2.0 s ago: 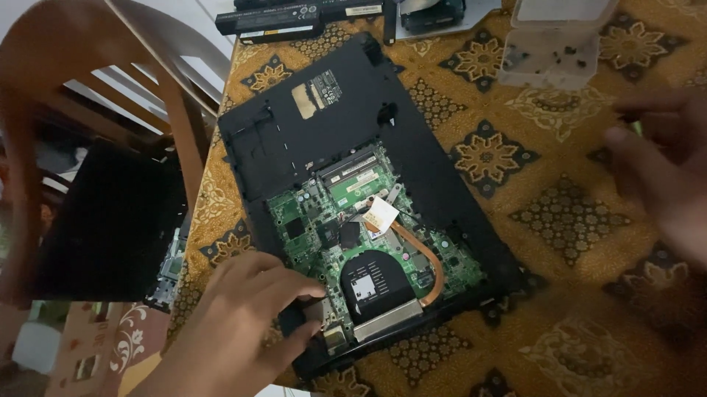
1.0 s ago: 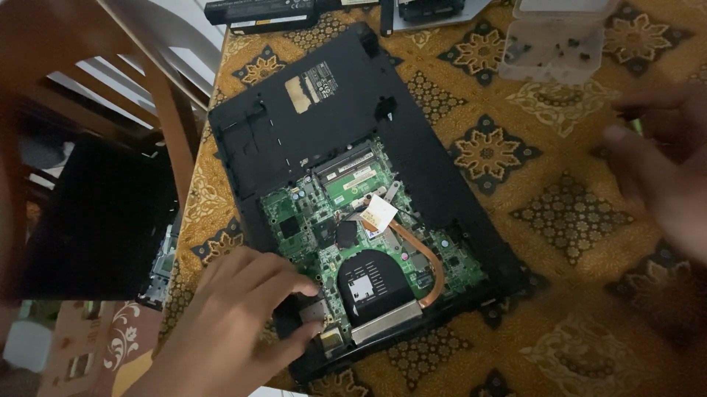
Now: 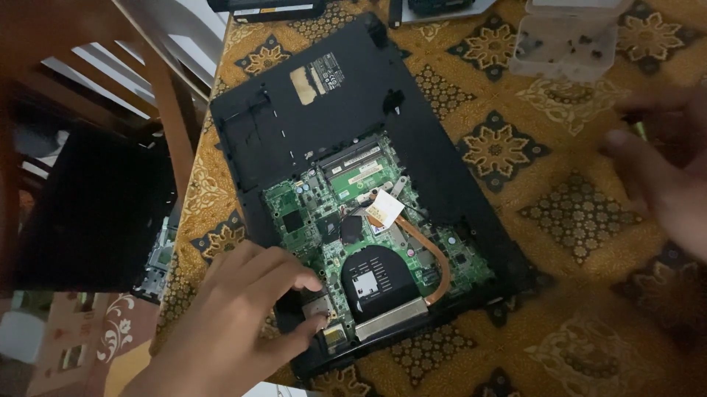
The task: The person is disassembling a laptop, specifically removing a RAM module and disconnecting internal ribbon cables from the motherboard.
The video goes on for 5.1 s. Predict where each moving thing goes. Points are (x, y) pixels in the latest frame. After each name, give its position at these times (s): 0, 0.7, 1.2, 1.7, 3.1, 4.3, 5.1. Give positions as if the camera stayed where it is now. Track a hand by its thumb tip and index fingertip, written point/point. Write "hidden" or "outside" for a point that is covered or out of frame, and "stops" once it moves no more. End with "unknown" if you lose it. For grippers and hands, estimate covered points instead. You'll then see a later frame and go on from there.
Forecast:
right hand: (614, 133)/(630, 104) (612, 133)/(625, 110) (614, 132)/(625, 107) (617, 132)/(624, 108) (612, 139)/(624, 112) (603, 136)/(618, 112) (604, 142)/(618, 115)

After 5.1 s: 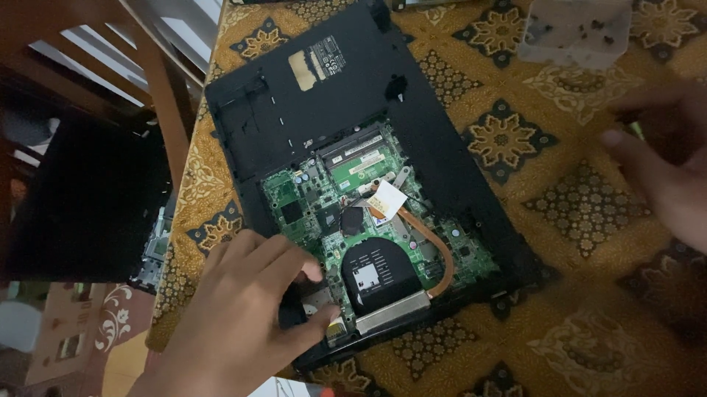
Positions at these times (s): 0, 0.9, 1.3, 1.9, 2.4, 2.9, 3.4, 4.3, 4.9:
left hand: (334, 308)/(316, 281) (335, 310)/(318, 283) (336, 310)/(319, 284) (348, 304)/(315, 285) (345, 303)/(317, 284) (345, 301)/(318, 286) stops
right hand: (611, 134)/(627, 105) (607, 131)/(625, 104) (612, 140)/(640, 132) (605, 134)/(627, 100) (606, 135)/(625, 104) (611, 138)/(628, 126) (608, 136)/(623, 127) (607, 134)/(614, 107) (611, 139)/(632, 139)

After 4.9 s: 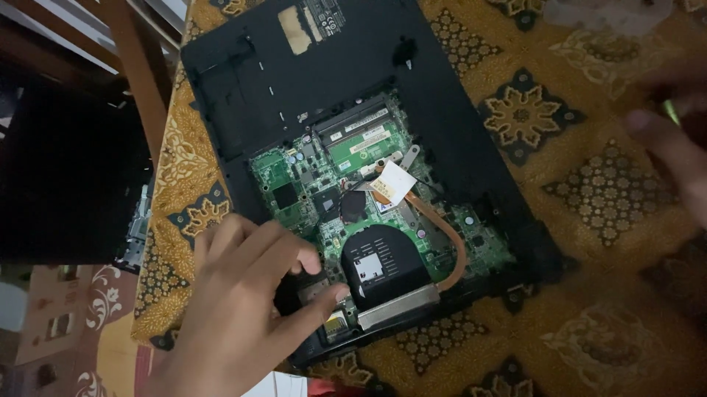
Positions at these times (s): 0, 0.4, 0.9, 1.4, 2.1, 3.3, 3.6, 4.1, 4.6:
small green-handled brush: (672, 112) (674, 114) (672, 116) (664, 116) (661, 115) stops
left hand: (341, 288)/(308, 276) (345, 290)/(310, 276) (343, 296)/(314, 279) (329, 288)/(317, 271) (326, 298)/(315, 270) (325, 285)/(309, 275) (325, 292)/(313, 276) (332, 297)/(313, 275) (327, 303)/(311, 271)
right hand: (633, 116)/(656, 116) (629, 114)/(645, 89) (629, 118)/(646, 91) (619, 117)/(642, 78) (621, 116)/(643, 83) (614, 114)/(634, 86) stops

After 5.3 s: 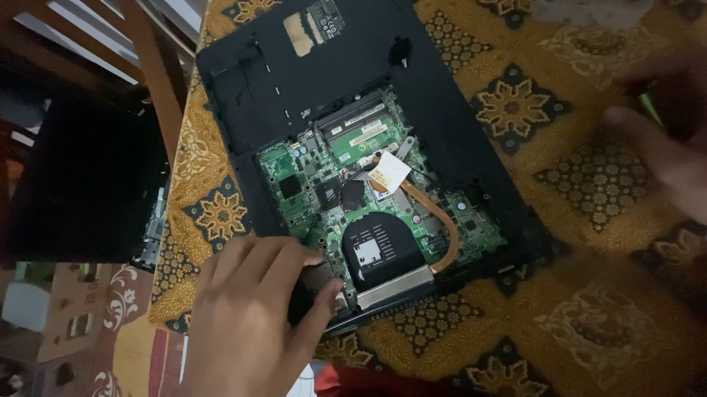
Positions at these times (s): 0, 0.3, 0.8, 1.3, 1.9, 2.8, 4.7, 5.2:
small green-handled brush: (651, 109) (652, 109) (653, 107) (654, 106) (654, 109) (658, 109) hidden (647, 128)
left hand: (337, 283)/(317, 262) (337, 285)/(319, 268) (338, 282)/(323, 264) (339, 283)/(324, 261) (334, 282)/(321, 279) (382, 270)/(365, 237) (374, 266)/(377, 230) (385, 296)/(386, 240)

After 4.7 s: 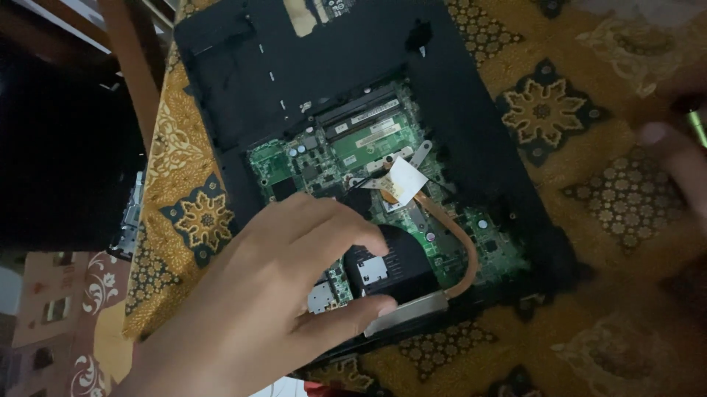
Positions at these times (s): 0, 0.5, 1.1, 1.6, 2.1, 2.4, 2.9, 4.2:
small wireless card with white label: (320, 297) hidden hidden hidden (307, 312) (299, 310) (294, 303) (301, 304)
small green-handled brush: hidden (685, 145) (674, 148) (678, 143) (677, 144) (673, 145) (670, 143) hidden
left hand: (385, 300)/(387, 254) (392, 324)/(394, 262) (353, 346)/(361, 306) (313, 335)/(336, 305) (324, 322)/(340, 295) (321, 313)/(334, 278) (321, 315)/(319, 273) (291, 334)/(284, 327)

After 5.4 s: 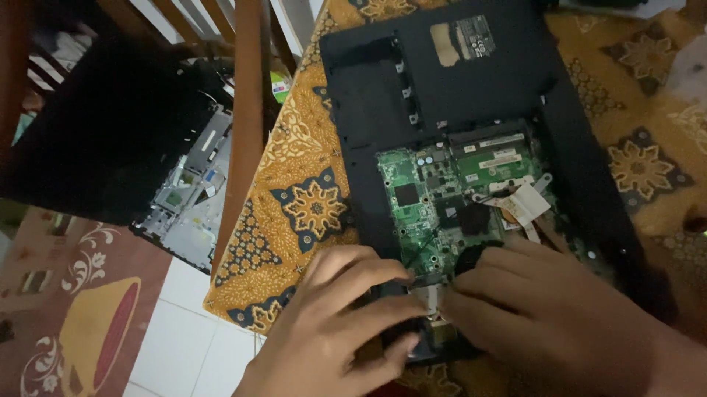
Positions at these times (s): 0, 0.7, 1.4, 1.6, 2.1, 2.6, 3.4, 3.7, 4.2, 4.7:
black laptop base with exposed motherboard: (481, 182) (481, 182) (481, 182) (481, 182) (481, 182) (481, 182) (481, 182) (478, 178) (509, 173) (556, 162)
left hand: (419, 330)/(427, 308) (416, 319)/(418, 297) (416, 320)/(422, 295) (418, 320)/(423, 298) (429, 318)/(424, 297) (435, 318)/(429, 290) (440, 310)/(427, 293) (459, 308)/(448, 295) (558, 329)/(563, 319) (639, 328)/(612, 300)
right hand: (455, 337)/(433, 304) (448, 347)/(441, 300) (440, 369)/(437, 328) (444, 375)/(441, 328) (446, 344)/(443, 287) (436, 350)/(430, 301) (493, 354)/(483, 298) outside/(503, 317) (613, 312)/(599, 283) outside/(676, 285)

